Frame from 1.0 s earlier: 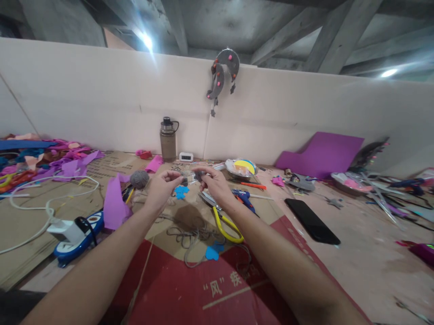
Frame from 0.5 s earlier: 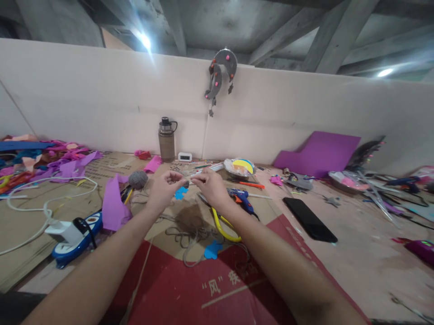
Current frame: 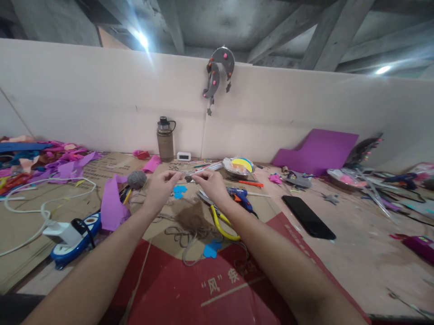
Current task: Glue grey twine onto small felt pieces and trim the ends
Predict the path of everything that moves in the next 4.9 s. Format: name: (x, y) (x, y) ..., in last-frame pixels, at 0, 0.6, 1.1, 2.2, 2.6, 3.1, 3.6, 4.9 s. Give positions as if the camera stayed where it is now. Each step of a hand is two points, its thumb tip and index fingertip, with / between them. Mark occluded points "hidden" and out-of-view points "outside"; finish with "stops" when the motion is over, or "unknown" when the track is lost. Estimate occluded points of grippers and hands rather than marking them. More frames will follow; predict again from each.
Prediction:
right hand: (192, 177)/(190, 178) (189, 180)/(189, 178) (192, 174)/(195, 178) (197, 172)/(199, 178) stops

